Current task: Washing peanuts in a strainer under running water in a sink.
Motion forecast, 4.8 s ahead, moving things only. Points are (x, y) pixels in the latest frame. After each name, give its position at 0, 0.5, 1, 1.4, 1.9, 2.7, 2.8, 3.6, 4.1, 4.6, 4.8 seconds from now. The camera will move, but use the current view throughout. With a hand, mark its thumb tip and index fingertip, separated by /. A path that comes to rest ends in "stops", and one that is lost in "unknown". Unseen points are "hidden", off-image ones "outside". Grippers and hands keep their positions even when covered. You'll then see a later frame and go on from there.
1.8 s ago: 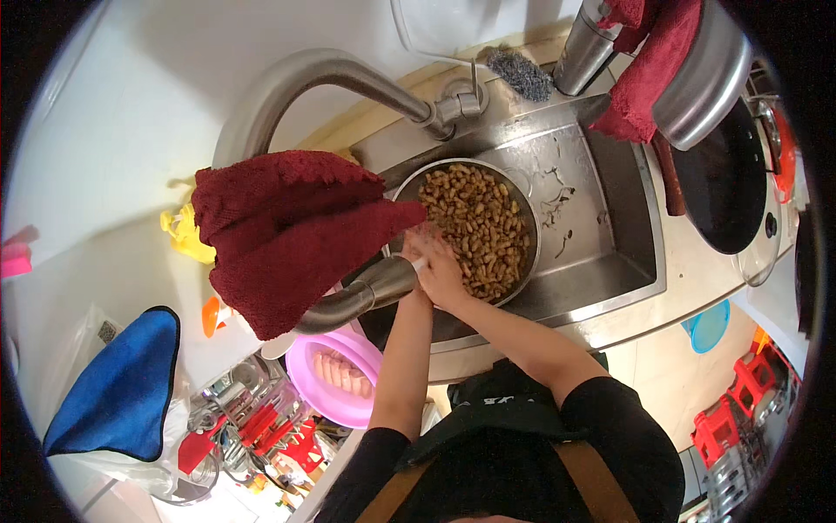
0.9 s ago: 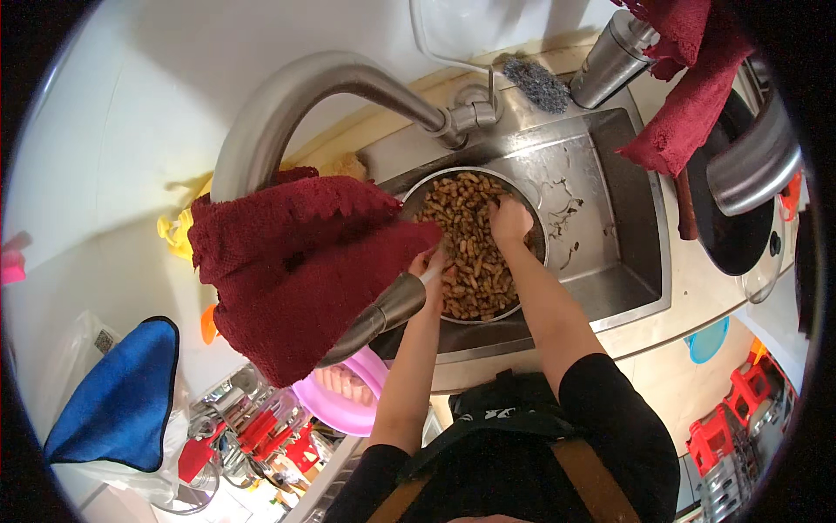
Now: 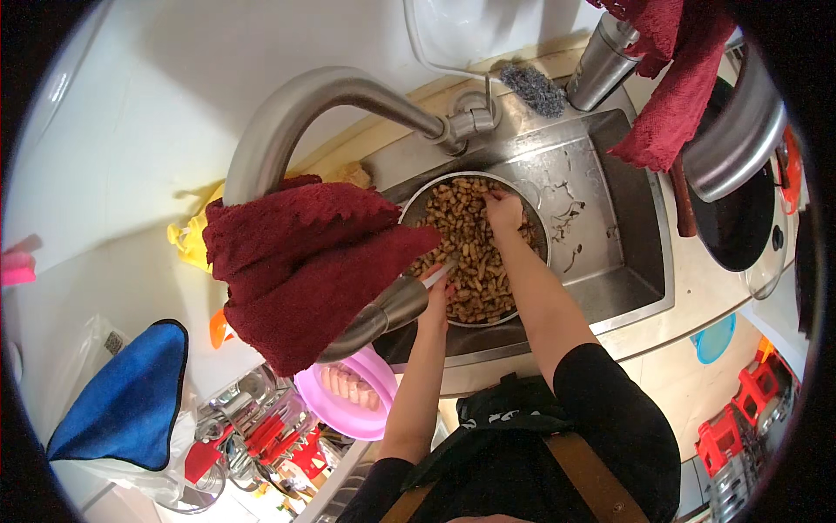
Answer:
pile of peanuts in shells: (470, 248) (469, 248) (477, 250) (477, 250) (477, 250) (477, 250) (477, 250) (477, 250) (477, 250) (486, 252) (489, 247)
single peanut in shell: hidden hidden (496, 223) (502, 275) (521, 308) (555, 334) (557, 332) (527, 303) hidden hidden hidden
left hand: (444, 270)/(441, 266) (440, 280)/(439, 275) (453, 270)/(456, 266) (491, 277)/(495, 268) (509, 306)/(517, 295) (547, 339)/(554, 329) (549, 338)/(556, 329) (513, 302)/(517, 289) (426, 250)/(430, 238) (469, 216)/(455, 208) (478, 196)/(431, 193)
right hand: (488, 195)/(495, 197) (484, 194)/(490, 192) (501, 228)/(499, 224) (511, 289)/(510, 276) (530, 321)/(533, 313) (562, 344)/(562, 337) (566, 339)/(562, 335) (579, 273)/(593, 248) (560, 301)/(564, 287) (586, 303)/(592, 304) (590, 306)/(595, 308)

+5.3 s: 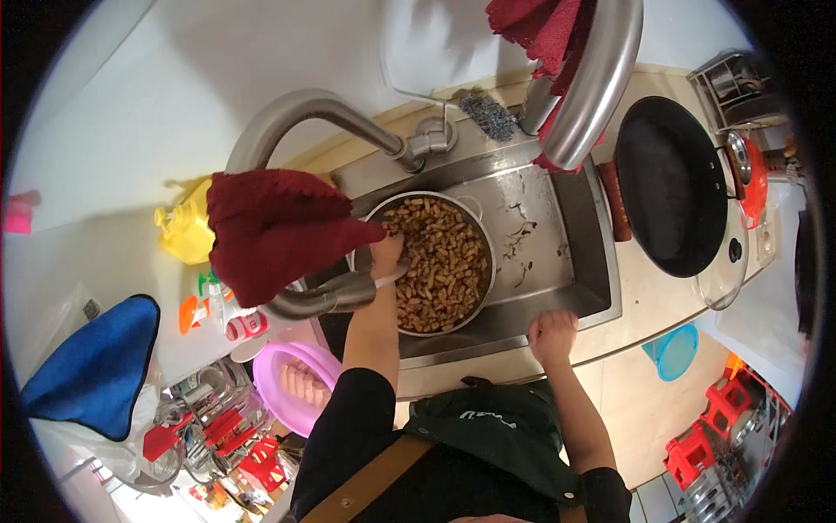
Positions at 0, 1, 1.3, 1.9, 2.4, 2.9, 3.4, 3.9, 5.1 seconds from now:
left hand: (403, 235)/(385, 224) (391, 251)/(402, 249) (388, 247)/(405, 246) (383, 265)/(387, 250) (392, 277)/(395, 264) (388, 277)/(391, 261) (390, 275)/(394, 262) (405, 270)/(404, 264) (364, 252)/(381, 247)
right hand: (537, 321)/(542, 322) (541, 318)/(545, 319) (540, 316)/(545, 317) (381, 275)/(384, 255) (389, 281)/(389, 259) (431, 246)/(408, 236) (383, 268)/(378, 251) (421, 251)/(427, 243) (414, 234)/(395, 240)

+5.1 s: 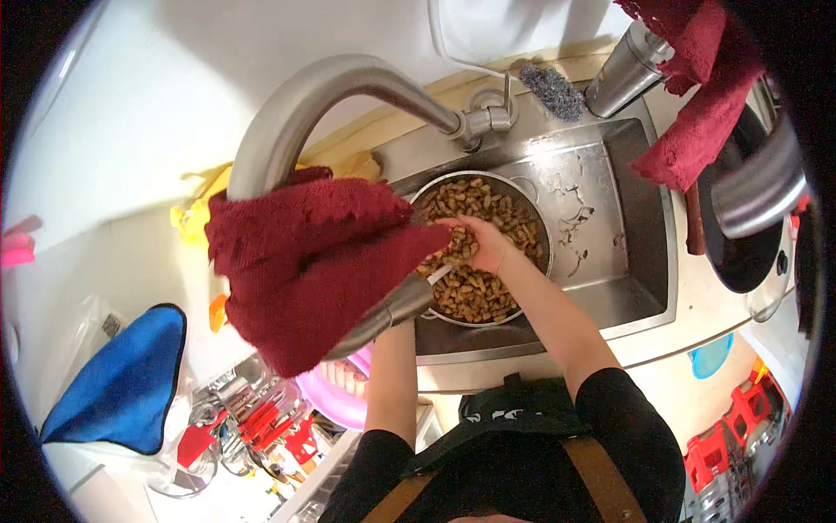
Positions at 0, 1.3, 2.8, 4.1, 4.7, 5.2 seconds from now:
pile of peanuts in shells: (470, 250) (470, 247) (477, 254) (471, 250) (487, 243) (481, 243)
left hand: (406, 235)/(423, 229) (406, 261)/(416, 244) (437, 217)/(440, 230) (406, 253)/(428, 241) (421, 247)/(433, 234) (408, 245)/(426, 236)
right hand: (461, 217)/(440, 223) (420, 270)/(421, 251) (479, 206)/(477, 214) (474, 226)/(453, 225) (436, 242)/(441, 234) (425, 265)/(428, 251)

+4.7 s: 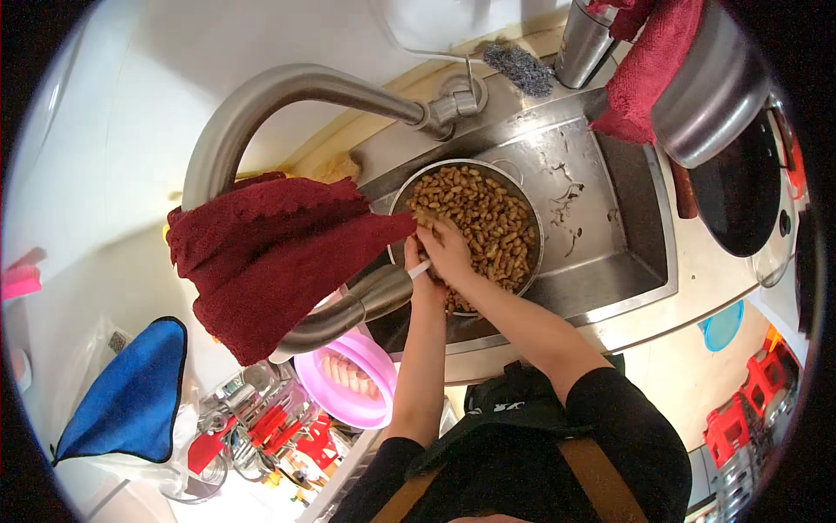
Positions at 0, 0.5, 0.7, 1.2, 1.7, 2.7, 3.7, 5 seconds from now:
left hand: (410, 240)/(421, 226) (400, 240)/(417, 230) (428, 235)/(441, 223) (422, 234)/(430, 227) (415, 248)/(416, 238) (422, 253)/(443, 245) (438, 268)/(447, 262) (394, 262)/(419, 245)
right hand: (424, 234)/(429, 226) (414, 258)/(417, 244) (437, 234)/(437, 226) (420, 237)/(421, 226) (496, 235)/(502, 220) (498, 220)/(481, 228) (512, 219)/(516, 218) (462, 224)/(443, 229)

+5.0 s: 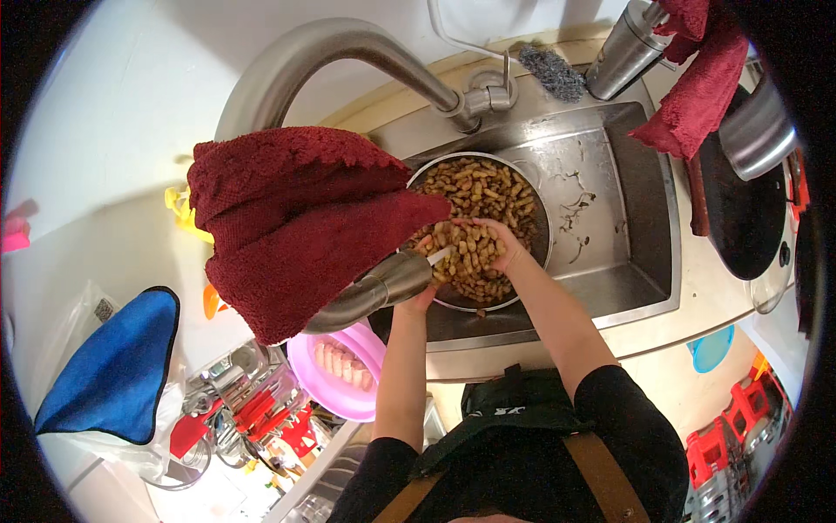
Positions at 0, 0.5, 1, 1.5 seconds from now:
pile of peanuts in shells: (474, 235) (472, 231) (483, 222) (482, 220)
left hand: (403, 251)/(429, 236) (403, 251)/(415, 236) (404, 239)/(420, 226) (419, 247)/(431, 231)
right hand: (474, 219)/(455, 222) (454, 222)/(440, 224) (427, 241)/(426, 236) (433, 242)/(432, 226)

